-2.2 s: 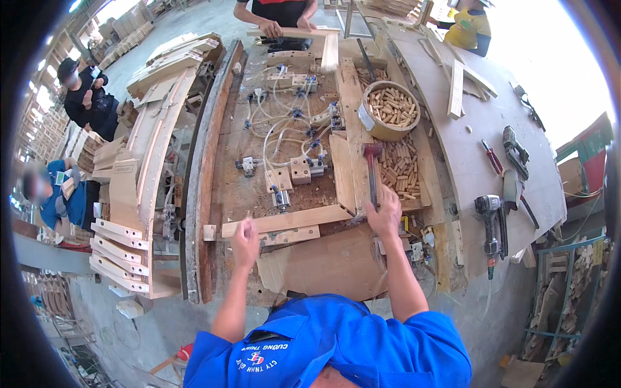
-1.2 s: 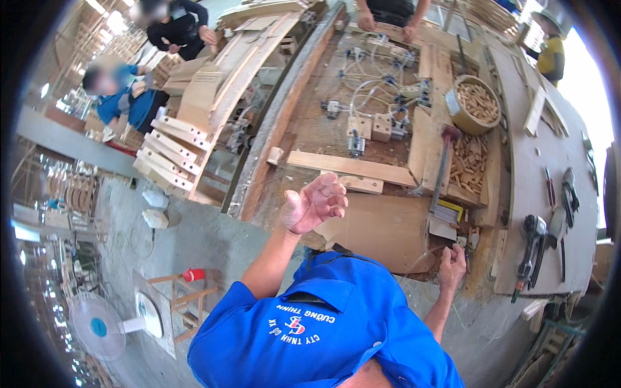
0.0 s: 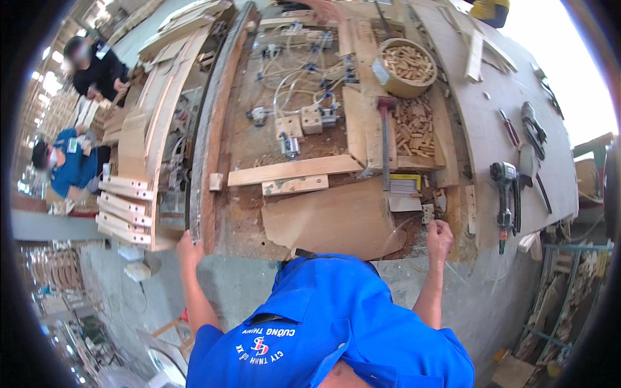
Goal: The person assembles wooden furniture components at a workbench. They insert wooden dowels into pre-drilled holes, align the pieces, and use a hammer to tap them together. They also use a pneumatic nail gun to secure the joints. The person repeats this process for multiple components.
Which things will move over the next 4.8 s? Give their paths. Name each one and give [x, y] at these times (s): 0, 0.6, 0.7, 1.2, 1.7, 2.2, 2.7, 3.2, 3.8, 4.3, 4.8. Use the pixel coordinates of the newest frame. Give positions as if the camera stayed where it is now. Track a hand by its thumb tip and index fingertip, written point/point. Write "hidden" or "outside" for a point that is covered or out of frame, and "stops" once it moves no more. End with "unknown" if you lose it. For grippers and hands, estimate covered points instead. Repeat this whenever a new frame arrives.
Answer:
left hand: [203, 238]/[190, 227] [304, 231]/[300, 226] [311, 232]/[307, 229] [315, 228]/[309, 228] [315, 228]/[308, 229] [315, 228]/[308, 229] [316, 229]/[308, 229] [291, 190]/[288, 189] [257, 120]/[248, 119] [255, 114]/[252, 116] [253, 114]/[252, 116]

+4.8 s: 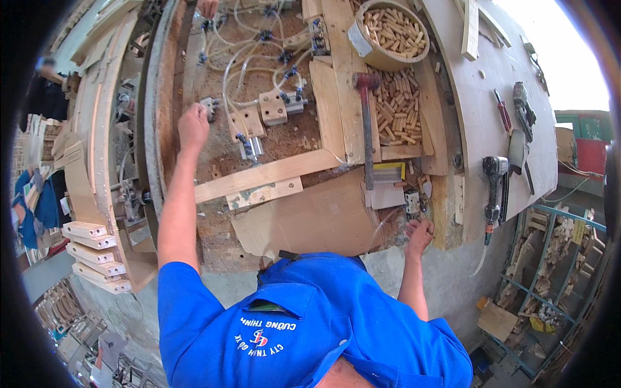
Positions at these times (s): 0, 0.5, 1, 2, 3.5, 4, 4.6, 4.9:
red-headed hammer: [367, 121] [367, 121] [367, 121] [367, 121] [362, 148] [326, 172] [365, 99] [365, 101]
left hand: [205, 106]/[204, 108] [209, 114]/[208, 111] [208, 130]/[202, 121] [255, 179]/[250, 179] [259, 172]/[253, 173] [254, 175]/[248, 175] stops
right hand: [425, 217]/[421, 217] [426, 218]/[422, 218] [423, 211]/[423, 215] [406, 222]/[413, 227] [368, 166]/[365, 170] [340, 190]/[345, 195] [368, 121]/[371, 109] [470, 152]/[484, 148]

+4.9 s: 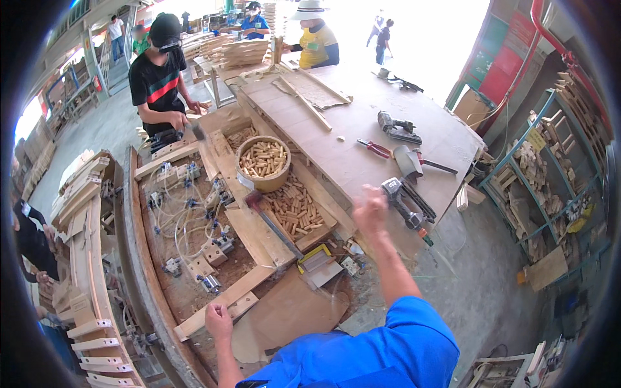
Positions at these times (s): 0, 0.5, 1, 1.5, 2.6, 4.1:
pneumatic nail gun with orange air fitting: [406, 202] [398, 197] [361, 230] [292, 261] [284, 263] [398, 307]
left hand: [223, 303]/[219, 306] [249, 314]/[246, 316] [284, 303]/[284, 303] [293, 277]/[291, 273] [288, 279]/[288, 272] [371, 339]/[359, 302]
right hand: [355, 199]/[363, 187] [386, 204]/[398, 184] [366, 208]/[358, 214] [284, 243]/[281, 251] [274, 248]/[272, 253] [419, 301]/[409, 291]

